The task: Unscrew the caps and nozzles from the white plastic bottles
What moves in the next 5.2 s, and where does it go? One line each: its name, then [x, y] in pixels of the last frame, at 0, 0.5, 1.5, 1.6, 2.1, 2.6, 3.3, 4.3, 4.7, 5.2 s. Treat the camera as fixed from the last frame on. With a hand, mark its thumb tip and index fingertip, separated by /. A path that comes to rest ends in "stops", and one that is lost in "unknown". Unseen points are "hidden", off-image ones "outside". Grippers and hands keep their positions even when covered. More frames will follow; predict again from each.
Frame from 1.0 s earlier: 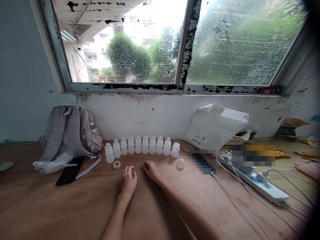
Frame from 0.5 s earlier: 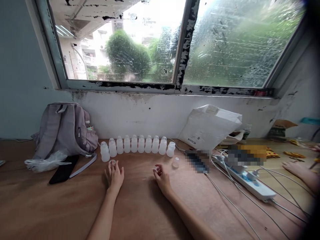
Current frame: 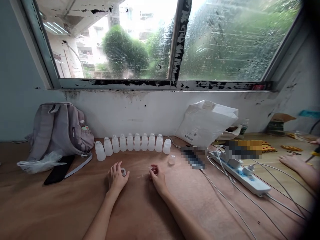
white plastic screw ring: [123, 172] [137, 173] [142, 174] [141, 175] [141, 175] [142, 177] [142, 179] [141, 175] stops
clear silicone bottle nozzle: [153, 171] [143, 173] [143, 174] [143, 175] [142, 175] [142, 176] [142, 178] [142, 174] stops
left hand: [126, 171]/[122, 163] [139, 177]/[138, 169] [141, 179]/[141, 171] [141, 178]/[141, 172] [140, 177]/[141, 173] [140, 176]/[141, 174] [141, 175]/[142, 176] [140, 179]/[142, 173] stops
right hand: [151, 170]/[151, 166] [146, 174]/[145, 169] [143, 173]/[144, 174] [143, 173]/[144, 174] [143, 177]/[143, 174] [143, 176]/[142, 175] [143, 174]/[142, 177] [144, 178]/[142, 174] stops

